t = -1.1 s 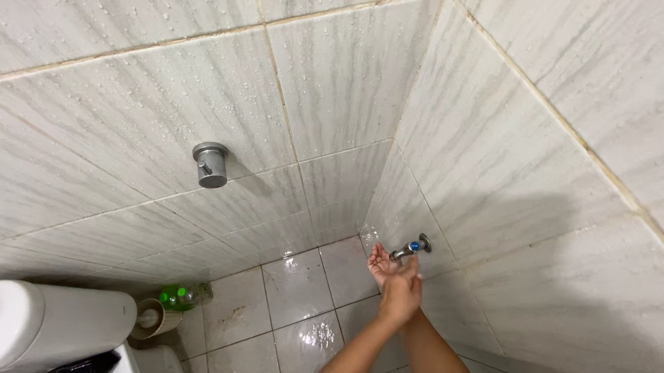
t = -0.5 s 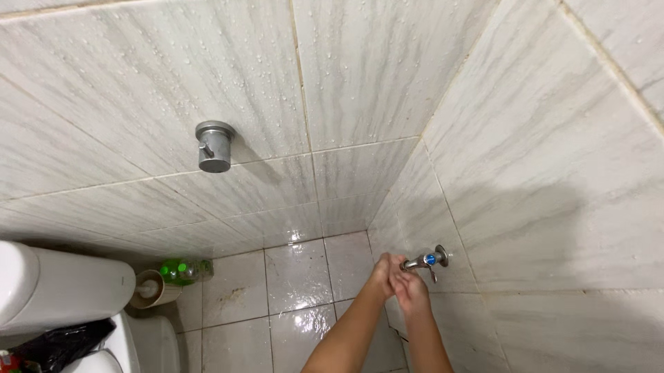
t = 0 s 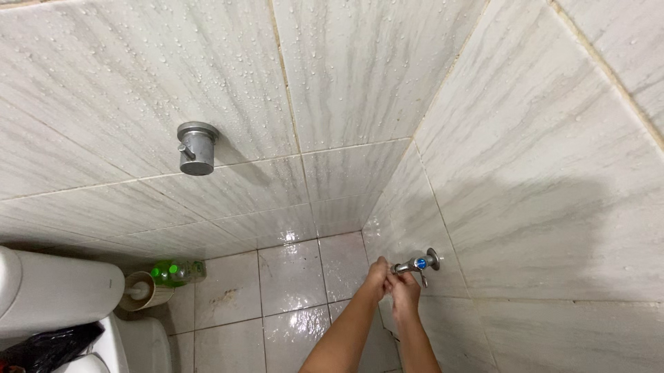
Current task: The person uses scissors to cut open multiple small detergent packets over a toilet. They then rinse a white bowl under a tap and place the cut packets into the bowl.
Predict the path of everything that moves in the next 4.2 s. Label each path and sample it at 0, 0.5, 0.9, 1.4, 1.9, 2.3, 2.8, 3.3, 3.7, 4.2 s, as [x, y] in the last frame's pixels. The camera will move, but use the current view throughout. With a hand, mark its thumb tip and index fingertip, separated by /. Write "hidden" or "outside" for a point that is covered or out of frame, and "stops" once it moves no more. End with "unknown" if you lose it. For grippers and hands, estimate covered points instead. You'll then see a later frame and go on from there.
black scrub brush: hidden hidden outside outside outside outside outside outside outside [100, 370]
chrome tap handle with blue cap: [421, 267] [416, 263] [406, 257] stops
left hand: [383, 259]/[393, 266] [398, 260]/[397, 260] [362, 267]/[368, 266] [207, 364]/[214, 362] outside outside outside outside outside outside
right hand: [390, 274]/[390, 269] [430, 265]/[410, 271] [413, 240]/[414, 245] [262, 296]/[261, 299] outside outside outside outside outside [148, 322]/[143, 334]

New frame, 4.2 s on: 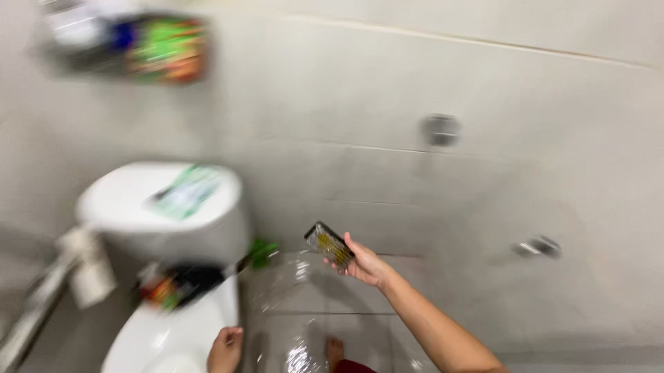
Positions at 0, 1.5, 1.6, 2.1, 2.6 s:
black scrub brush: [330, 245] outside outside outside outside
left hand: [244, 323]/[240, 324] [456, 270]/[449, 267] [479, 271]/[472, 269] [495, 273]/[489, 270] [474, 281]/[467, 280]
right hand: [348, 236]/[330, 246] outside outside outside outside

